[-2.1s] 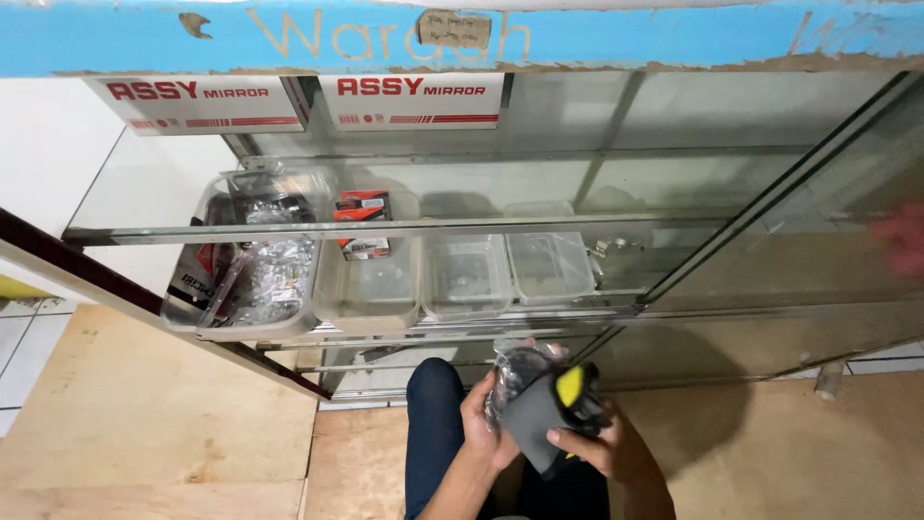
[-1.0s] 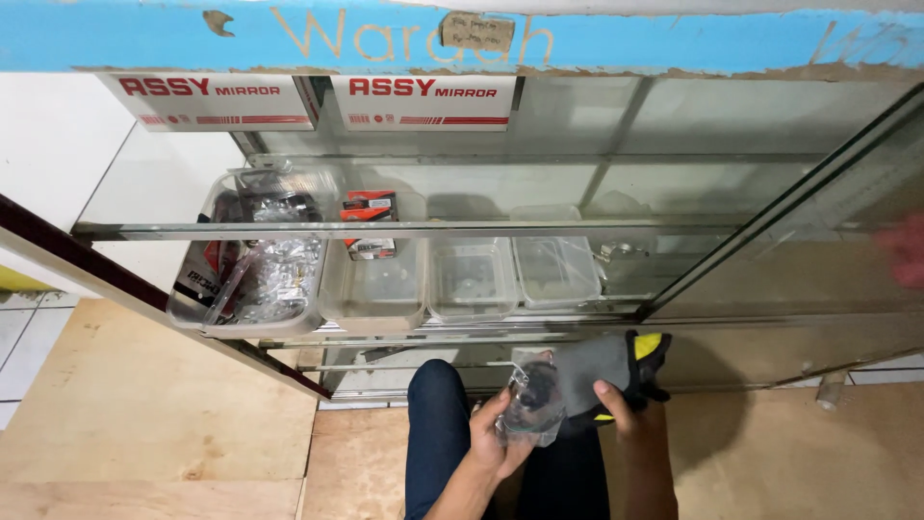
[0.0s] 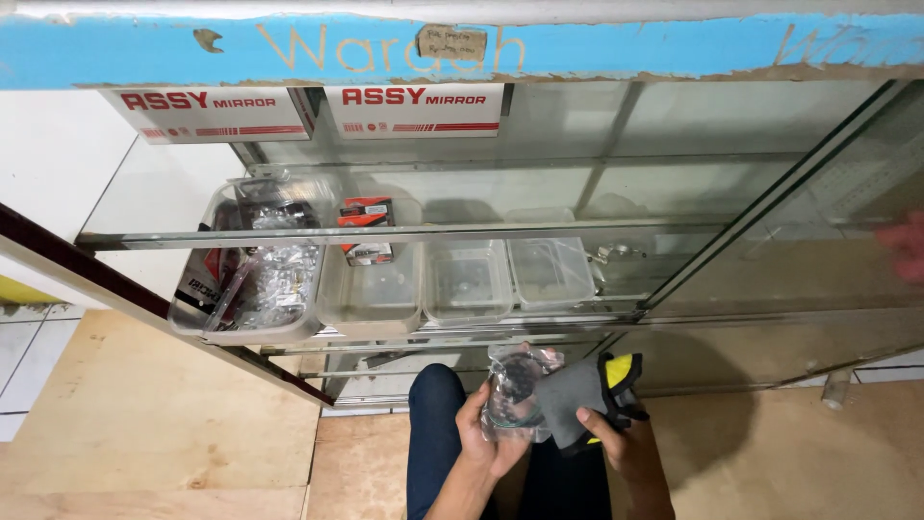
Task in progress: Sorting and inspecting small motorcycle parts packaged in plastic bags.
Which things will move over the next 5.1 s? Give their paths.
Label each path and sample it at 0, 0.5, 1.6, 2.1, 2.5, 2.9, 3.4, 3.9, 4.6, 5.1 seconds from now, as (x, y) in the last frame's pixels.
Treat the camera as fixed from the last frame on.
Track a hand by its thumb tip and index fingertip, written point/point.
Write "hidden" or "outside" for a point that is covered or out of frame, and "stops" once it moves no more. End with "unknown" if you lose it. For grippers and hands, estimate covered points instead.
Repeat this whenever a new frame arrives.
grey and yellow cloth: (588, 397) (582, 400) (565, 412) (563, 418) (556, 423) (601, 392) (592, 396) (590, 391) (555, 425) (563, 421)
right hand: (586, 410)/(591, 390) (581, 413)/(586, 394) (567, 425)/(572, 399) (567, 434)/(571, 402) (561, 441)/(565, 413) (595, 402)/(602, 387) (590, 412)/(597, 396) (589, 403)/(591, 391) (558, 447)/(557, 425) (564, 439)/(569, 406)

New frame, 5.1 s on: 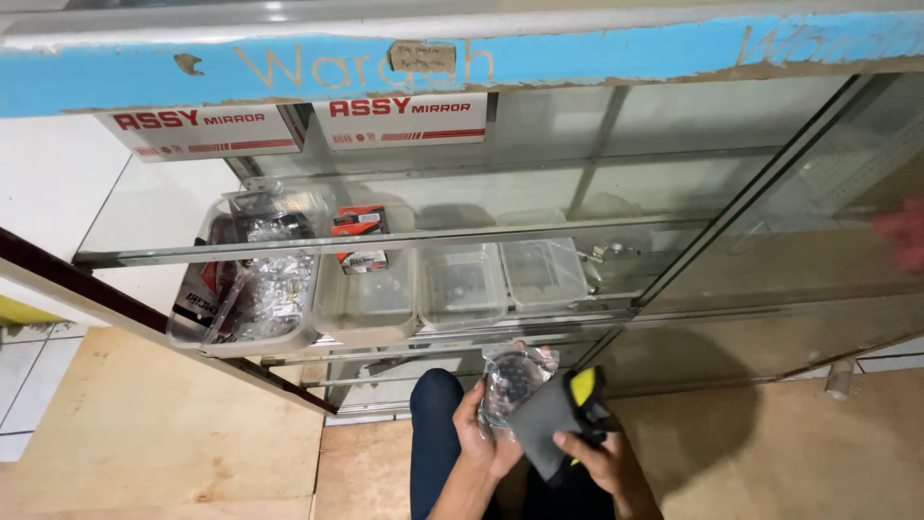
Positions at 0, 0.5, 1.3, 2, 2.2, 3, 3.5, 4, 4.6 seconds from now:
grey and yellow cloth: (560, 419) (553, 424) (585, 380) (565, 385) (561, 389) (547, 392) (567, 388) (577, 388) (552, 426)
left hand: (479, 381)/(520, 349) (480, 381)/(522, 348) (479, 381)/(517, 353) (484, 375)/(523, 355) (469, 364)/(512, 337) (479, 363)/(537, 357) (474, 369)/(511, 341) (481, 386)/(511, 362) (492, 399)/(502, 374)
right hand: (562, 436)/(567, 404) (558, 442)/(563, 409) (581, 397)/(583, 384) (562, 402)/(568, 390) (563, 403)/(572, 385) (545, 411)/(549, 394) (566, 403)/(573, 400) (574, 404)/(578, 395) (554, 449)/(555, 413)

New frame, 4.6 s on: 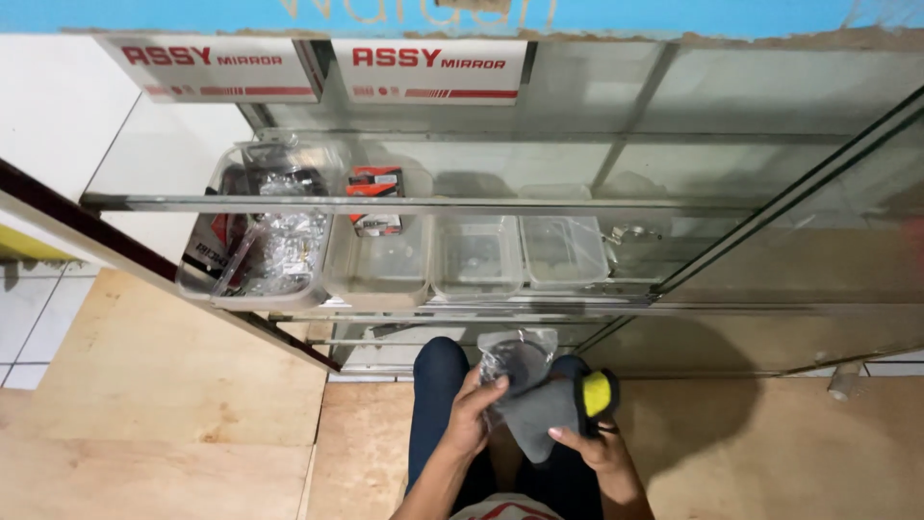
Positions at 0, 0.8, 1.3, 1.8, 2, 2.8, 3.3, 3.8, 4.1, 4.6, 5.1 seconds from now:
grey and yellow cloth: (557, 410) (526, 414) (526, 416) (524, 416) (522, 418) (516, 421) (521, 415) (575, 389) (531, 412) stops
clear bag with black round part: (515, 364) (372, 267) (370, 226) (371, 225) (369, 228) (360, 231) stops
red blister pack of parts: (241, 257) (241, 257) (241, 257) (241, 257) (241, 257) (219, 247) (293, 349) (451, 360) (453, 351) (459, 345) (457, 343)
left hand: (501, 381)/(513, 357) (350, 297)/(354, 275) (351, 226)/(346, 225) (357, 218)/(370, 196) (365, 226)/(372, 190) (216, 275)/(216, 269) (284, 366)/(284, 340) (438, 376)/(446, 319) (427, 347)/(450, 307) (419, 342)/(454, 298) (406, 339)/(457, 300)
right hand: (557, 433)/(561, 398) (521, 433)/(523, 422) (513, 433)/(520, 421) (512, 434)/(516, 421) (510, 434)/(517, 420) (507, 435)/(512, 422) (514, 429)/(520, 418) (559, 401)/(552, 386) (511, 426)/(519, 416) (524, 414)/(545, 396) (524, 425)/(521, 411)

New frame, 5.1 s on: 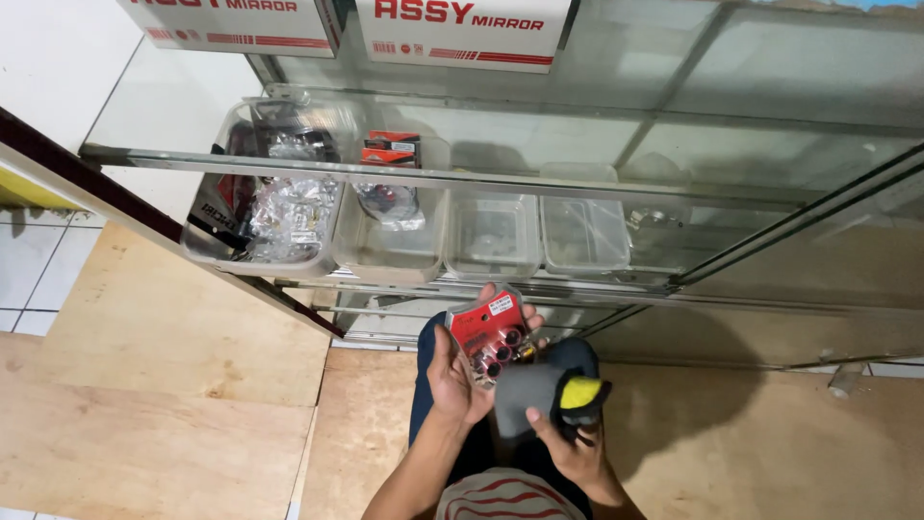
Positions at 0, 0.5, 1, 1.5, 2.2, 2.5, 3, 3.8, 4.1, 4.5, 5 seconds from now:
grey and yellow cloth: (549, 397) (563, 392) (566, 396) (557, 394) (567, 382) (602, 378) (603, 375) (543, 403) (591, 379) (583, 396) (553, 410)
red blister pack of parts: (491, 334) (500, 336) (507, 336) (501, 338) (529, 346) (528, 355) (528, 361) (531, 343) (508, 343) stops
left hand: (435, 324)/(491, 286) (447, 326)/(503, 287) (452, 324)/(503, 286) (445, 325)/(496, 288) (498, 356)/(536, 317) (492, 353)/(535, 319) (494, 343)/(544, 323) (488, 333)/(540, 309) (469, 330)/(514, 295) (451, 326)/(494, 289) (454, 326)/(497, 290)
right hand: (544, 414)/(543, 400) (546, 409)/(550, 399) (551, 413)/(554, 399) (550, 411)/(554, 405) (557, 402)/(562, 384) (583, 396)/(588, 367) (582, 390)/(592, 366) (540, 420)/(546, 406) (572, 395)/(573, 392) (566, 412)/(572, 396) (542, 433)/(555, 412)

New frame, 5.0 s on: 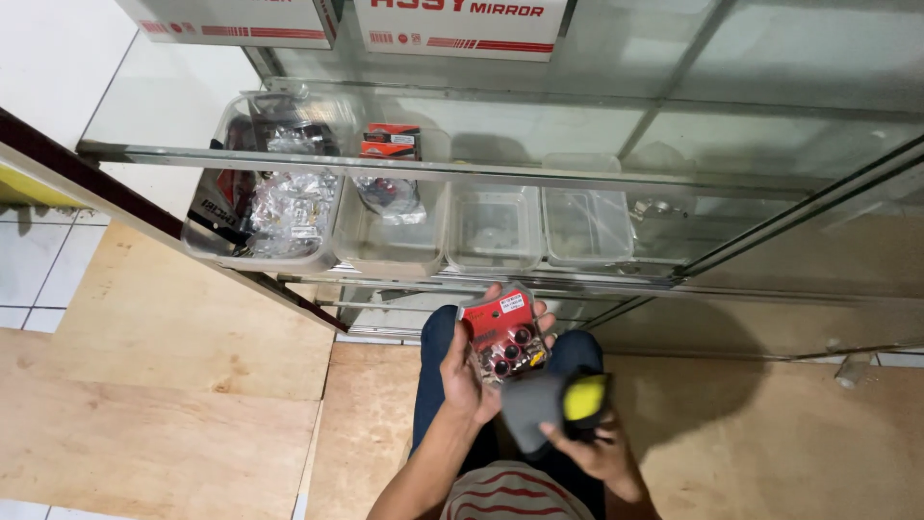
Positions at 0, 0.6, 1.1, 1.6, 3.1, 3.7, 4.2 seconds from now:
grey and yellow cloth: (554, 406) (582, 403) (561, 410) (547, 415) (573, 409) (574, 400) (567, 399)
right hand: (543, 429)/(556, 408) (562, 420)/(577, 390) (551, 432)/(565, 402) (547, 438)/(551, 423) (561, 429)/(572, 393) (566, 420)/(566, 409) (561, 414)/(560, 410)

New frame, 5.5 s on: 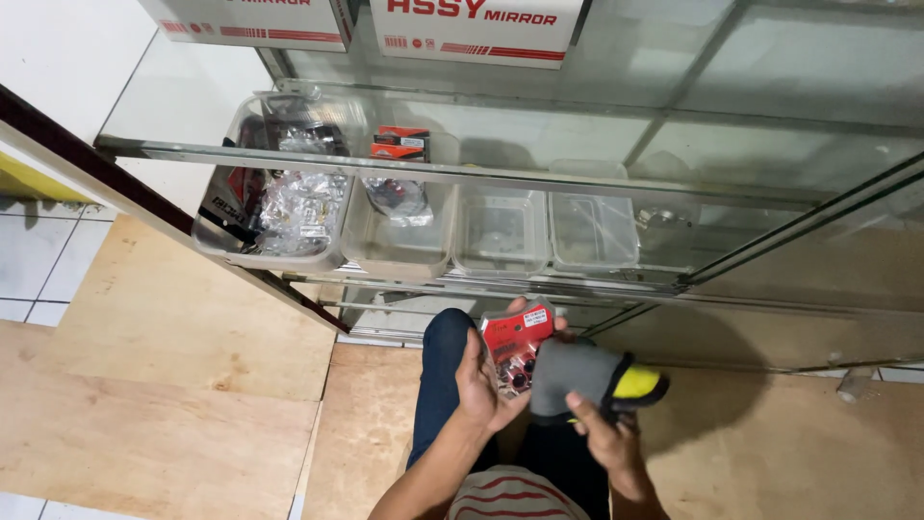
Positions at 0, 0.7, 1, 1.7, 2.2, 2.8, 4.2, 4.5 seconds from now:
grey and yellow cloth: (592, 383) (532, 401) (592, 360) (610, 369) (619, 350) (589, 374) (549, 411) (586, 386)
red blister pack of parts: (515, 347) (520, 335) (521, 361) (539, 374) (529, 355) (499, 332) (509, 332) (515, 337)
left hand: (467, 326)/(522, 297) (477, 322)/(525, 297) (491, 340)/(539, 314) (524, 365)/(555, 339) (482, 333)/(539, 321) (443, 317)/(498, 286) (454, 314)/(506, 283) (466, 320)/(518, 290)
right hand: (577, 397)/(579, 400) (530, 425)/(536, 407) (578, 379)/(575, 385) (602, 381)/(608, 379) (612, 364)/(613, 364) (581, 385)/(580, 383) (562, 438)/(547, 432) (570, 399)/(569, 406)

